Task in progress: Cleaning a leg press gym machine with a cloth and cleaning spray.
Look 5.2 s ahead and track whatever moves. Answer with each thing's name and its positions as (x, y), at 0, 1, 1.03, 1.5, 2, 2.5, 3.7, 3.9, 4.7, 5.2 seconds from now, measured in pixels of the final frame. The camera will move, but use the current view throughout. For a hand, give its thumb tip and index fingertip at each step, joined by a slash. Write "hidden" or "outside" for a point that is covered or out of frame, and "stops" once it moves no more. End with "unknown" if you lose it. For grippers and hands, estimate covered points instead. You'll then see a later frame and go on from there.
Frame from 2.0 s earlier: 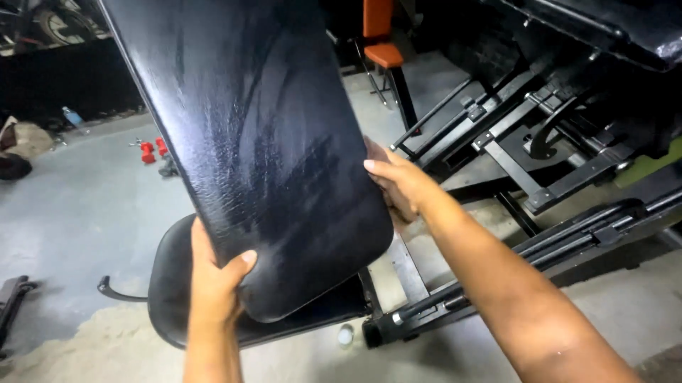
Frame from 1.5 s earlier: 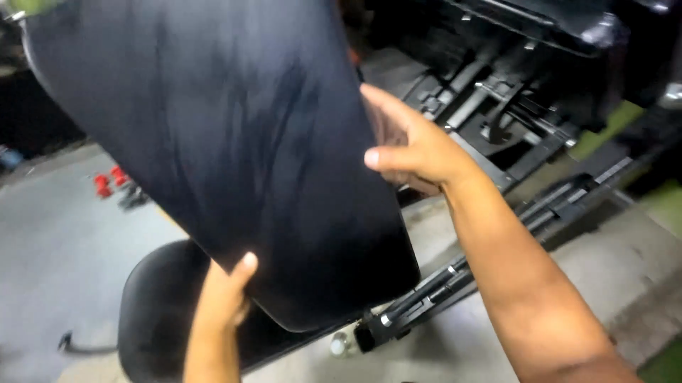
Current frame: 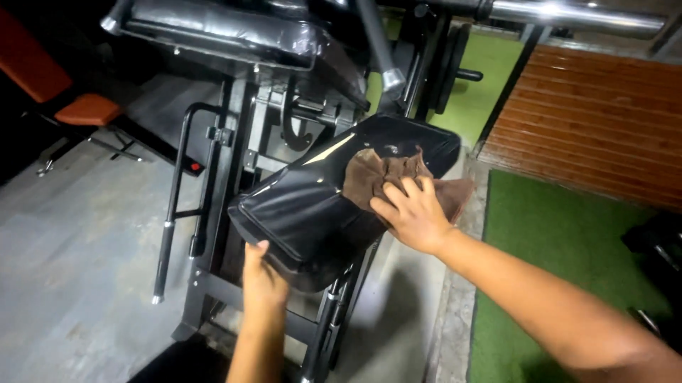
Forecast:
small black rectangular seat pad: (343, 197) (339, 180) (339, 181) (347, 184) (345, 185) (341, 177) (378, 181) (374, 164) (344, 189) (337, 189)
brown cleaning cloth: (396, 183) (319, 171) (328, 169) (330, 159) (414, 128) (327, 188) (444, 120) (447, 80) (396, 128) (350, 138)
left hand: (264, 243)/(266, 220) (278, 203)/(261, 184) (278, 203)/(261, 185) (275, 206)/(268, 198) (280, 208)/(265, 198) (272, 193)/(247, 178) (246, 203)/(264, 203) (264, 163)/(262, 168) (274, 201)/(265, 192) (265, 212)/(254, 205)
right hand: (388, 226)/(372, 203) (327, 213)/(325, 193) (336, 206)/(333, 187) (321, 192)/(310, 179) (407, 151)/(400, 135) (344, 212)/(333, 207) (474, 126)/(465, 124) (466, 114)/(453, 113) (392, 148)/(385, 145) (350, 162)/(344, 150)

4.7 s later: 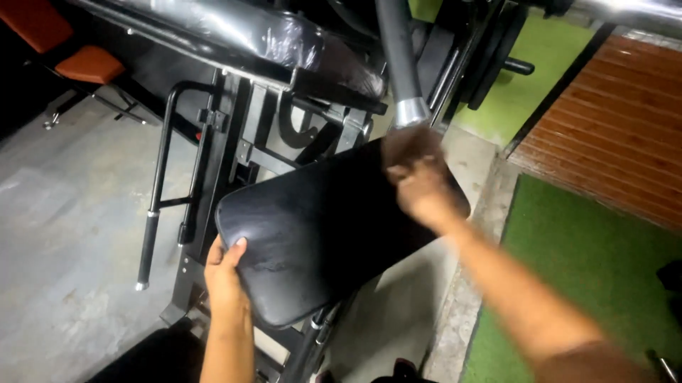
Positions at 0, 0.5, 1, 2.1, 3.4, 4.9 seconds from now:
small black rectangular seat pad: (336, 229) (326, 227) (345, 218) (350, 215) (336, 218) (346, 190)
brown cleaning cloth: (413, 154) (352, 163) (231, 248) (320, 223) (402, 143) (216, 216)
left hand: (243, 241)/(235, 223) (231, 253)/(221, 238) (241, 270)/(215, 259) (239, 249)/(227, 237) (275, 248)/(233, 265) (199, 294)/(237, 243)
right hand: (405, 179)/(396, 174) (347, 194)/(342, 177) (233, 289)/(217, 276) (337, 249)/(322, 241) (412, 169)/(398, 148) (235, 270)/(225, 246)

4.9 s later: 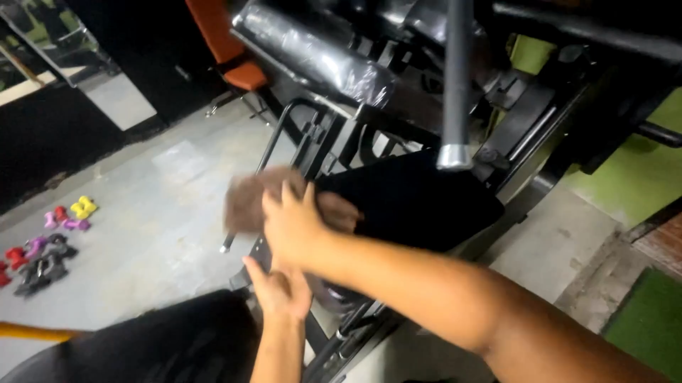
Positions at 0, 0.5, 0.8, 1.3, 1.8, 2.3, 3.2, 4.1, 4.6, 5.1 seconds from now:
small black rectangular seat pad: (389, 213) (384, 212) (381, 228) (395, 235) (366, 278) (348, 271) (350, 271) (369, 241) (354, 266) (365, 248)
brown cleaning cloth: (277, 202) (299, 235) (405, 166) (256, 219) (380, 170) (340, 189) (408, 175) (495, 151) (487, 196) (346, 219)
left hand: (247, 257)/(288, 229) (223, 251)/(272, 217) (279, 228)/(297, 228) (295, 255)/(286, 235) (290, 300)/(273, 270) (265, 288)/(253, 259) (250, 274)/(261, 272) (207, 251)/(239, 247) (240, 281)/(243, 248) (264, 268)/(249, 226)
right hand: (277, 248)/(277, 227) (320, 290)/(309, 283) (408, 187)/(404, 177) (280, 260)/(261, 227) (386, 169)/(385, 165) (367, 195)/(351, 182) (422, 204)/(409, 185) (555, 168)/(523, 156) (517, 180)/(507, 189) (332, 248)/(337, 221)

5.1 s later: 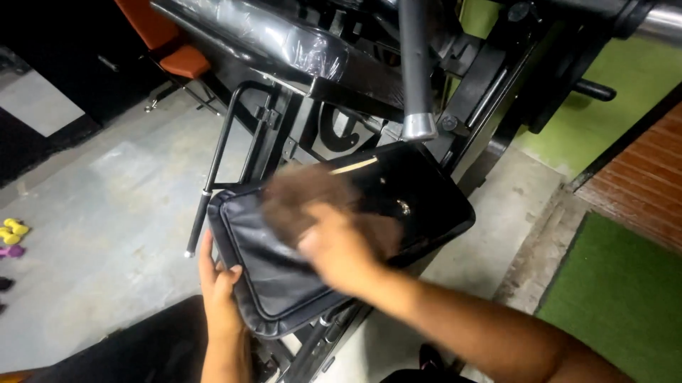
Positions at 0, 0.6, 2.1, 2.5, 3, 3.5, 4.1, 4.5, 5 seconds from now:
small black rectangular seat pad: (341, 234) (332, 238) (330, 215) (337, 234) (334, 233) (343, 236) (352, 228) (330, 248) (218, 321)
brown cleaning cloth: (318, 207) (432, 161) (469, 182) (453, 144) (308, 233) (368, 139) (264, 252) (440, 167) (391, 259)
left hand: (235, 273)/(212, 230) (239, 280)/(210, 231) (135, 283)/(183, 250) (211, 253)/(240, 246) (228, 272)/(238, 258) (246, 270)/(228, 237) (228, 261)/(233, 244) (219, 279)/(212, 247) (55, 373)/outside
right hand: (307, 241)/(309, 211) (433, 184)/(430, 165) (515, 148)/(476, 122) (468, 153)/(464, 148) (299, 273)/(297, 264) (381, 164)/(376, 151) (266, 300)/(245, 268) (427, 196)/(435, 173) (380, 224)/(377, 213)

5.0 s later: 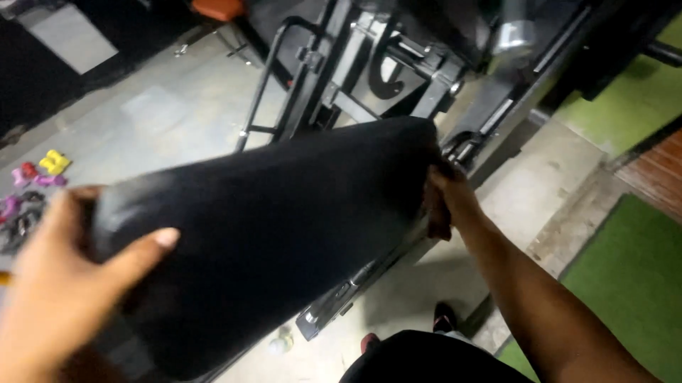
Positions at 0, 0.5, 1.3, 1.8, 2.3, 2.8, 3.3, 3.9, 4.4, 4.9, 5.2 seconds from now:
small black rectangular seat pad: (272, 239) (197, 252) (212, 296) (219, 258) (270, 247) (286, 247) (300, 256) (306, 248) stops
brown cleaning cloth: (439, 202) (326, 164) (243, 284) (258, 261) (286, 253) (284, 248) (290, 241) (277, 259) (273, 238) (266, 234) (268, 242)
left hand: (164, 238)/(115, 202) (134, 283)/(3, 221) (175, 334)/(169, 264) (175, 259)/(149, 224) (259, 302)/(242, 282) (310, 292)/(285, 272) (265, 289)/(248, 278) (248, 280)/(234, 271) stops
right hand: (433, 164)/(428, 157) (326, 181)/(335, 155) (252, 326)/(248, 270) (237, 281)/(254, 250) (272, 251)/(297, 233) (272, 250)/(286, 234) (281, 254)/(290, 239) (272, 274)/(272, 258) (277, 252)/(272, 243) (268, 243)/(264, 231) (268, 252)/(272, 242)

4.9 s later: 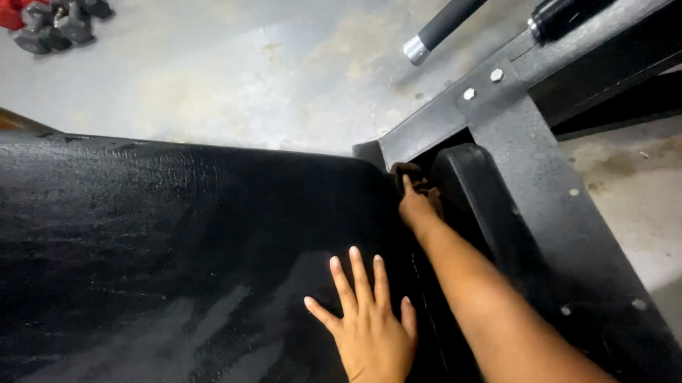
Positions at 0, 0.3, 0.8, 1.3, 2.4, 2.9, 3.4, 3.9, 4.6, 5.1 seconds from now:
brown cleaning cloth: (411, 181) (419, 200) (452, 281) (469, 321) (480, 348) (477, 311) (435, 247) (417, 182) (413, 181) (401, 190)
right hand: (410, 200)/(408, 175) (412, 220)/(424, 204) (449, 329)/(452, 315) (457, 343)/(446, 318) outside (447, 313)/(450, 310) (432, 289)/(441, 251) (417, 213)/(417, 182) (411, 204)/(411, 186) (408, 220)/(407, 224)

